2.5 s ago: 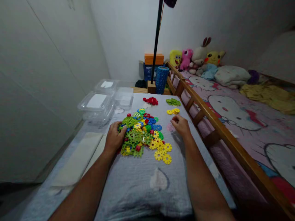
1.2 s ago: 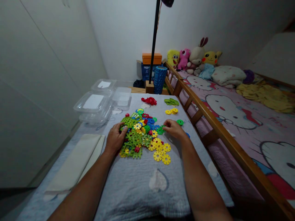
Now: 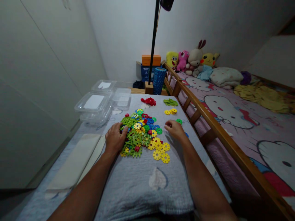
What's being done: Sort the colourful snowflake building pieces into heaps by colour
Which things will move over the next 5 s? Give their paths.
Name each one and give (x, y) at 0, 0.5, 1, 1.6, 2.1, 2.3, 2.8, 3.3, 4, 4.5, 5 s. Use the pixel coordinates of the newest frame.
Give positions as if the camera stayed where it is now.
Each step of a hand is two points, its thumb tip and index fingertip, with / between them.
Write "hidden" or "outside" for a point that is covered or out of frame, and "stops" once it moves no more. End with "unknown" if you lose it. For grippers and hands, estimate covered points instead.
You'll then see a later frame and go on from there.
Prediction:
green snowflake disc: (159, 131) (159, 130) (181, 119) (178, 122) stops
blue snowflake disc: (156, 127) (156, 127) (156, 127) (156, 127) (157, 127) (158, 128) (186, 133) (183, 134) stops
right hand: (166, 127)/(165, 126) (160, 132)/(161, 130) (182, 118)/(184, 118) (178, 120)/(179, 120) (156, 129)/(155, 126) (160, 128)/(159, 126) (187, 132)/(189, 132) (183, 135)/(184, 130) (179, 138)/(180, 129) (179, 135)/(179, 131) (178, 135)/(180, 129)

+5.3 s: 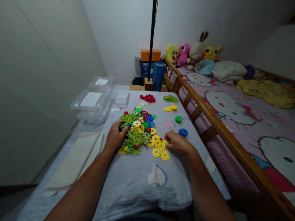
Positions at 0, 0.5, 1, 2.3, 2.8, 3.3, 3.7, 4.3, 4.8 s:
yellow snowflake disc: (165, 144) (171, 114) (168, 108) (173, 107) stops
blue snowflake disc: hidden (152, 125) (152, 125) (152, 124) (171, 114) (180, 119) stops
left hand: (127, 126)/(125, 122) (127, 126)/(125, 122) (127, 126)/(125, 122) (122, 124)/(121, 120) (125, 125)/(123, 122) (125, 125)/(123, 122) (125, 125)/(123, 122) (125, 125)/(124, 122) (122, 124)/(122, 120)
right hand: (167, 146)/(166, 142) (174, 114)/(173, 113) (168, 107)/(166, 107) (154, 125)/(154, 123) (174, 117)/(175, 116) (182, 119)/(183, 119) (169, 120)/(168, 121) (143, 131)/(140, 125) (136, 123)/(133, 120)

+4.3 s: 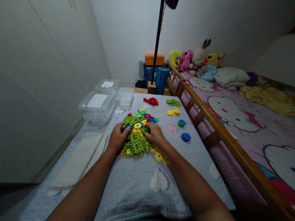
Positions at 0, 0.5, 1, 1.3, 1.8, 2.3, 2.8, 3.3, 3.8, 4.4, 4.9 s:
heap of mixed colourful building pieces: (140, 135) (139, 136) (141, 137) (142, 137) (141, 137) (142, 139) (144, 140) (144, 138) (144, 134) stops
left hand: (129, 127)/(127, 124) (126, 125)/(126, 122) (137, 135)/(135, 128) (131, 129)/(130, 126) (134, 131)/(125, 119) (142, 129)/(135, 117) (142, 139)/(142, 127) (137, 165)/(136, 135) (143, 147)/(140, 124) (140, 121)/(139, 113) (128, 115)/(126, 113)
right hand: (146, 133)/(144, 128) (140, 125)/(136, 122) (147, 135)/(145, 128) (158, 129)/(153, 125) (138, 138)/(142, 118) (142, 131)/(142, 120) (156, 141)/(153, 129) (154, 154)/(156, 133) (150, 141)/(148, 124) (155, 126)/(153, 123) (166, 126)/(161, 124)

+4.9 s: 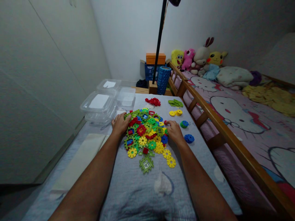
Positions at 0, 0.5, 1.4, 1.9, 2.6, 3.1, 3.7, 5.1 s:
small red building piece: hidden (160, 122) (162, 107) (161, 102) stops
left hand: (130, 116)/(128, 114) (133, 119)/(134, 118) stops
right hand: (169, 127)/(164, 125) (154, 131)/(150, 129) (163, 109)/(162, 108) (162, 104)/(162, 102) (162, 110)/(161, 108) (158, 117)/(159, 116) (161, 113)/(162, 113) (161, 113)/(162, 113)

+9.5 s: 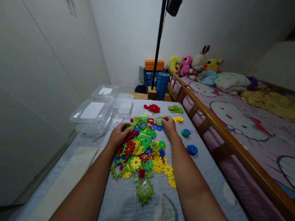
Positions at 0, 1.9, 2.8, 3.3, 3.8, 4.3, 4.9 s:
lime green square frame piece: (159, 121) (161, 120) (169, 111) (172, 108) stops

